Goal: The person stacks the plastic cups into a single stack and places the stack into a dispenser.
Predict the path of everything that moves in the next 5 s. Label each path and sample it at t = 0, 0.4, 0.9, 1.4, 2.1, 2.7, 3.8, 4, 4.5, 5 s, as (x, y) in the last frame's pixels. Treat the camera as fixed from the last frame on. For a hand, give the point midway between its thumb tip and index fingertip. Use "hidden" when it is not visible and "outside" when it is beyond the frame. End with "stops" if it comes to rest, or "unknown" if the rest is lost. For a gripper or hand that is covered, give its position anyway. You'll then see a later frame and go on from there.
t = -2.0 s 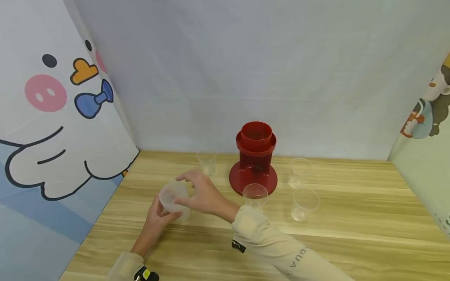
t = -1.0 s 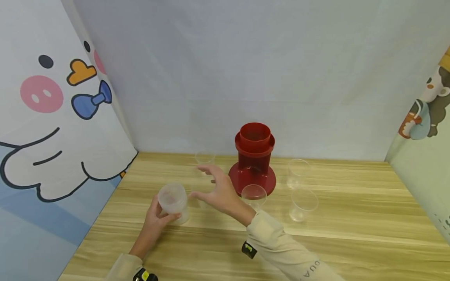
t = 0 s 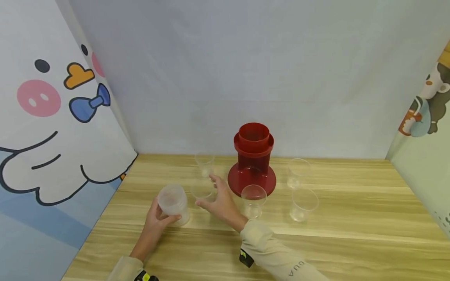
clear plastic cup: (203, 194) (203, 194) (204, 194) (203, 191) (202, 187) (197, 184) (179, 179) (174, 180) (167, 182) (165, 191)
right hand: (202, 185) (201, 185) (203, 185) (202, 184) (201, 180) (195, 175) (176, 171) (173, 173) (166, 174) (165, 180)

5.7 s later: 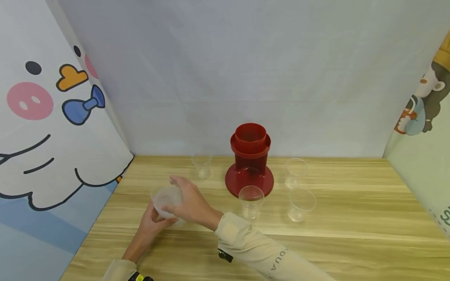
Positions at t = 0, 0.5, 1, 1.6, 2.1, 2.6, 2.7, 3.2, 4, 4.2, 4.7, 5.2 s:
right hand: (167, 187) (168, 193) (171, 193) (180, 194) (190, 197) (209, 198) (213, 197) (231, 191) (247, 192) stops

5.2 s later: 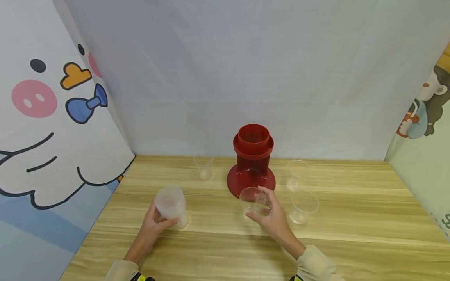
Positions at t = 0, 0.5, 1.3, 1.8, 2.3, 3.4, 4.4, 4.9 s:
clear plastic cup: (252, 203) (252, 202) (248, 199) (241, 196) (232, 193) (213, 187) (195, 184) (187, 181)
right hand: (248, 196) (247, 195) (242, 192) (235, 189) (227, 186) (209, 182) (191, 178) (183, 174)

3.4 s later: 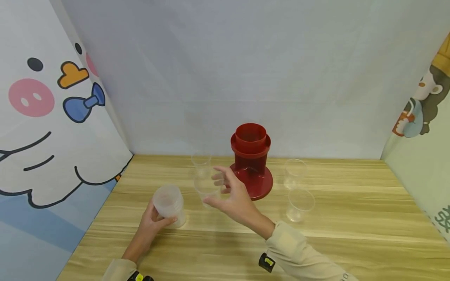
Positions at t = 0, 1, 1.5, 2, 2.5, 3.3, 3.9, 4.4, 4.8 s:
clear plastic cup: (208, 185) (191, 183) (182, 179) (171, 178) (163, 181) (168, 200) (169, 202) hidden hidden
right hand: (206, 180) (189, 177) (181, 172) (171, 171) (163, 173) (168, 186) (169, 192) (175, 190) (184, 191)

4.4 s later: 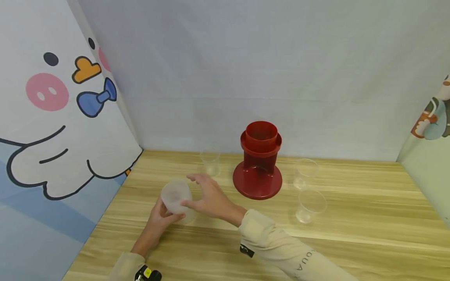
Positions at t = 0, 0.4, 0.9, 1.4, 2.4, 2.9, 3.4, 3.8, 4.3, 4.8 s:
right hand: (184, 186) (193, 187) (206, 189) (216, 192) (251, 191) (272, 189) (289, 189) (300, 189) (307, 195) (304, 199)

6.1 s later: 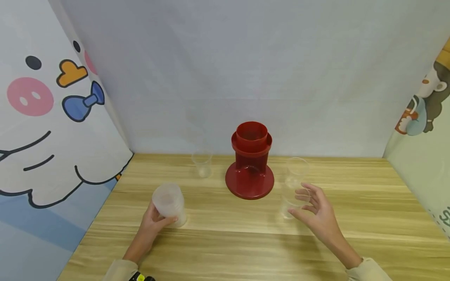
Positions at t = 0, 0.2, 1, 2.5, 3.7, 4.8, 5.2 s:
clear plastic cup: (295, 201) (292, 200) (277, 195) (237, 186) (206, 181) (178, 177) (168, 178)
right hand: (289, 192) (287, 191) (274, 187) (237, 179) (208, 174) (179, 168) (170, 169)

